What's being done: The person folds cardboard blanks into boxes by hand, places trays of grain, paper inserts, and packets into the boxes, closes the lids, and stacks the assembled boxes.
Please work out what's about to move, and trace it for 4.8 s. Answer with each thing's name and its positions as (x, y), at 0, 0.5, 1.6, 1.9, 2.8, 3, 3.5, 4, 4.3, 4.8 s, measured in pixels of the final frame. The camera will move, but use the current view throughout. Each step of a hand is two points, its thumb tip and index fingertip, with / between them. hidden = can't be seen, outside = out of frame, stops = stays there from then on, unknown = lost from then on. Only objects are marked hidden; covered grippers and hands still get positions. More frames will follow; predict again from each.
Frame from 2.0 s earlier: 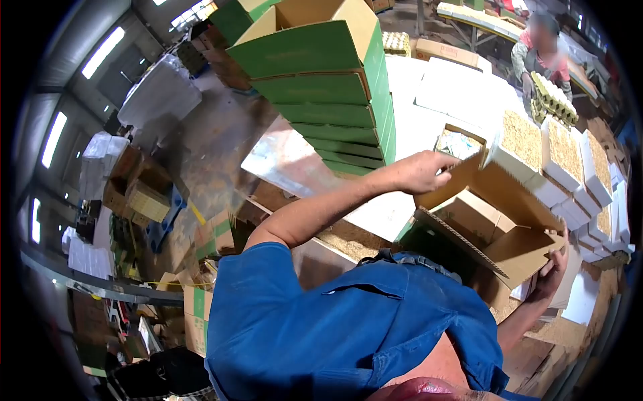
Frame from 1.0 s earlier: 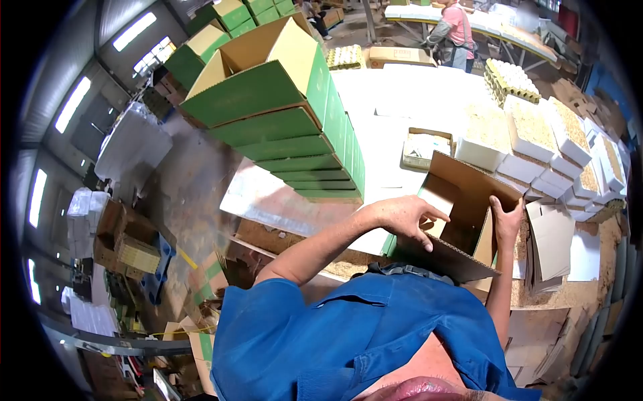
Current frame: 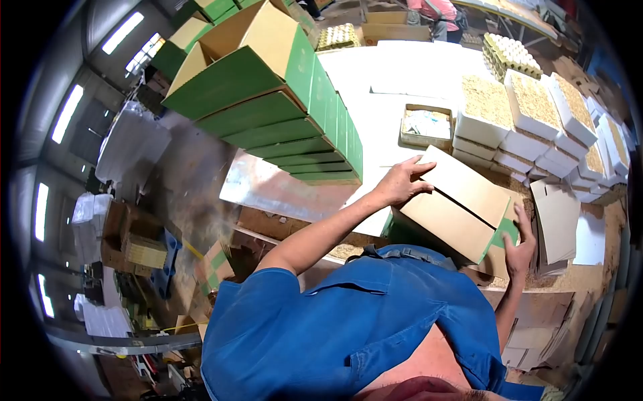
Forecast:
green and brown cardboard box: (452, 209) (470, 207) (447, 201) (448, 202) (448, 200) (450, 202) (431, 240) (427, 241) (429, 234) (449, 204)
white foam tray of grain: (532, 102) (532, 102) (532, 102) (531, 102) (533, 137) (529, 155) (476, 193) (462, 185) (454, 194) (471, 207)
left hand: (433, 190)/(436, 163) (442, 144)/(446, 147) (419, 186)/(420, 175) (417, 187)/(413, 172) (417, 183)/(415, 169) (419, 182)/(418, 168) (416, 179)/(421, 178) (400, 171)/(413, 180) (411, 171)/(415, 166) (436, 233)/(465, 210)
right hand: (506, 234)/(517, 206) (527, 207)/(525, 201) (540, 113)/(544, 128) (539, 116)/(543, 123) (556, 161)/(550, 156) (565, 184)/(558, 176) (521, 200)/(509, 196) (501, 188)/(493, 189) (488, 202)/(494, 188) (519, 201)/(520, 189)

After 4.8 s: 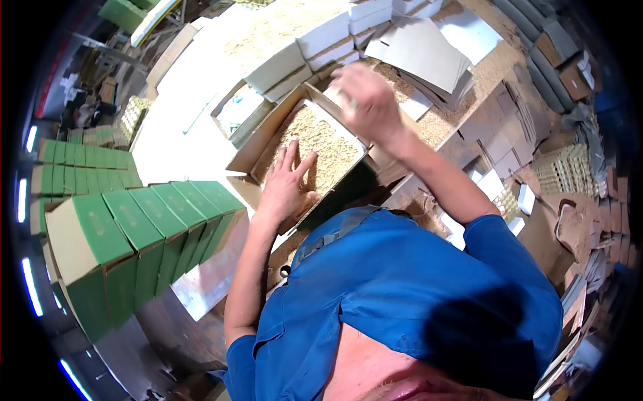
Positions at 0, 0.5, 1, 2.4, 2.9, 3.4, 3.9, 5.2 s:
green and brown cardboard box: (303, 160) (303, 160) (303, 160) (303, 160) (303, 160) (303, 160) (304, 164) (152, 51)
white foam tray of grain: (311, 150) (303, 151) (299, 167) hidden hidden hidden hidden hidden
brown paper insert sheet: (422, 52) (415, 47) (456, 9) (281, 163) (286, 166) (297, 166) (297, 166) hidden
small blue packet: hidden hidden hidden hidden (240, 102) (278, 146) (316, 191) hidden
left hand: (316, 196)/(316, 152) (337, 173)/(344, 136) (324, 163)/(324, 136) (247, 114)/(243, 106) (238, 109)/(232, 108) (270, 165)/(262, 155) (273, 202)/(258, 193) (125, 329)/(111, 340)
right hand: (348, 93)/(337, 84) (427, 78)/(427, 58) (480, 33)/(477, 24) (304, 157)/(294, 150) (304, 158)/(298, 150) (297, 94)/(289, 87) (346, 125)/(342, 117) (230, 0)/(190, 24)

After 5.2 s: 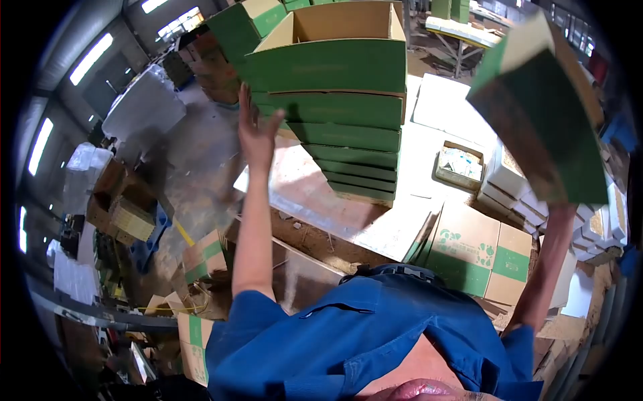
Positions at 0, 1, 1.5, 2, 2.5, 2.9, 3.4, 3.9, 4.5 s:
green and brown cardboard box: (543, 115) (354, 15) hidden hidden hidden hidden hidden hidden (221, 41)
stack of green boxes: (342, 110) (356, 99) (376, 113) (379, 111) (345, 110) (348, 109) (286, 115) (255, 112) (244, 92)
left hand: (282, 109)/(249, 87) (304, 55)/(296, 48) (313, 115)/(325, 115) (348, 133)/(357, 138) (303, 151)/(314, 152) (354, 201)/(369, 192) (315, 184)/(319, 177) (278, 165)/(279, 162) (274, 158)/(280, 159)
right hand: (578, 161)/(562, 140) (412, 14)/(411, 18) (427, 24)/(423, 7) (402, 25)/(406, 8) (373, 26)/(376, 27) (371, 21)/(380, 21) (253, 55)/(269, 56) (197, 66)/(200, 64) (201, 55)/(208, 54)

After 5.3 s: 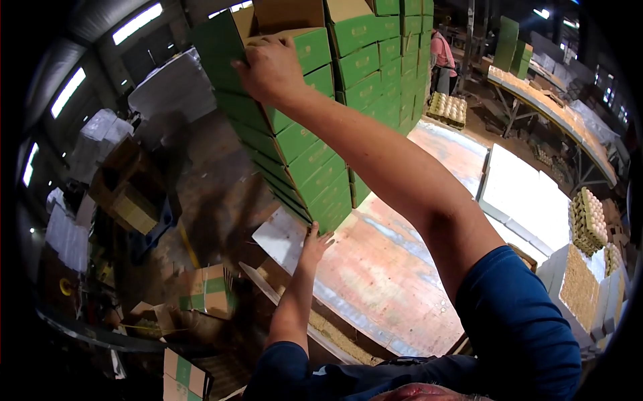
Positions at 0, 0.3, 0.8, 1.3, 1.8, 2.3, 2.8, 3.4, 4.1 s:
stack of green boxes: (291, 135) (287, 141) (281, 145) (296, 151) (323, 197) stops
green and brown cardboard box: (498, 363) (498, 363) (498, 363) (498, 363) (506, 379) (509, 387) (535, 390) (515, 398) outside
left hand: (315, 223)/(318, 223) (320, 219)/(300, 209) (321, 211)/(289, 198) (328, 233)/(305, 222) (473, 366)/(471, 344) (475, 369)/(479, 348) (497, 370)/(511, 359) (523, 381)/(519, 378) outside/(520, 392)
right hand: (235, 65)/(251, 62) (240, 72)/(249, 54) (247, 81)/(254, 36) (513, 306)/(522, 295) (521, 375)/(532, 371) (526, 381)/(534, 378) (561, 382)/(565, 374) unknown

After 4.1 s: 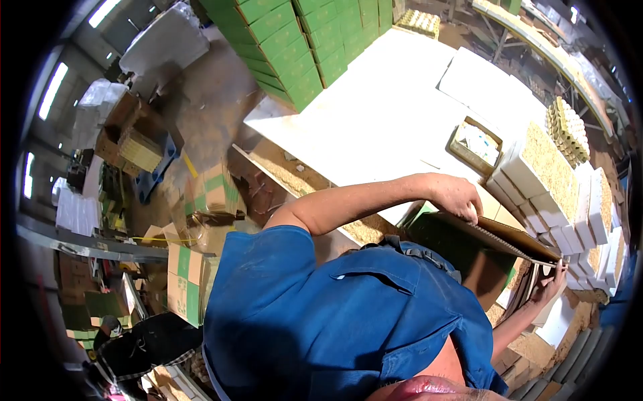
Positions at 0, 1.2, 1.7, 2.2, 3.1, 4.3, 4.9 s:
white foam tray of grain: (535, 157) (535, 157) (535, 157) (535, 157) (535, 157) (544, 170) (567, 187)
green and brown cardboard box: (477, 246) (493, 223) (482, 228) (483, 232) (463, 226) (485, 218) (484, 221)
left hand: (473, 222)/(477, 216) (480, 225)/(496, 189) (482, 222)/(483, 165) (480, 217)/(486, 183) (446, 174)/(442, 184) (469, 193)/(456, 173) (468, 194)/(459, 176)
right hand: (556, 264)/(563, 256) (522, 232)/(525, 222) (520, 239)/(519, 237) (475, 282)/(493, 268) (510, 239)/(523, 231) (542, 183)/(532, 184) (580, 229)/(575, 223)

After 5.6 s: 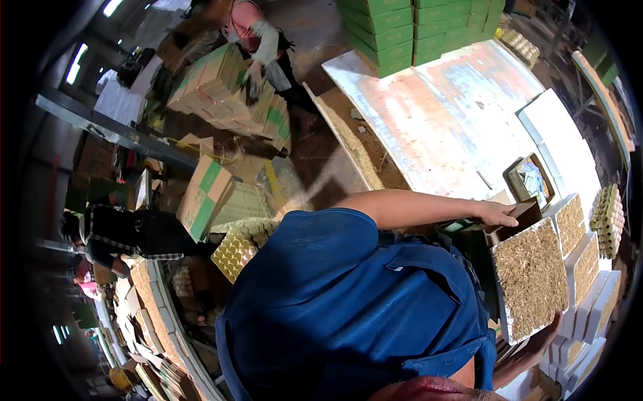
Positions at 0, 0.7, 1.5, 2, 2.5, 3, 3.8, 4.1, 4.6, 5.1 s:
white foam tray of grain: (529, 279) (524, 260) (521, 269) (510, 270) (507, 265) (525, 269) hidden hidden hidden hidden
green and brown cardboard box: (494, 246) (476, 253) (511, 262) stops
brown paper insert sheet: (527, 353) (527, 353) (527, 353) (527, 353) (528, 354) (581, 339) (528, 244) (512, 250) (512, 252) (519, 260)
small blue packets: hidden hidden hidden hidden hidden hidden hidden hidden (537, 178) (553, 212)
left hand: (517, 225)/(512, 208) (511, 208)/(509, 209) (519, 256)/(549, 246) (480, 267)/(511, 272) (481, 264)/(511, 271) (532, 262)/(542, 262) (529, 185)/(530, 179) (528, 180)/(529, 178) (538, 180)/(535, 176) (549, 206)/(547, 202)
right hand: (561, 313)/(553, 301) (558, 293)/(557, 284) (536, 286)/(539, 280) (536, 321)/(544, 324) (520, 348)/(525, 353) (572, 367)/(580, 363) (524, 258)/(539, 243) (502, 272)/(520, 255) (503, 271)/(519, 259) (556, 228)/(553, 230)

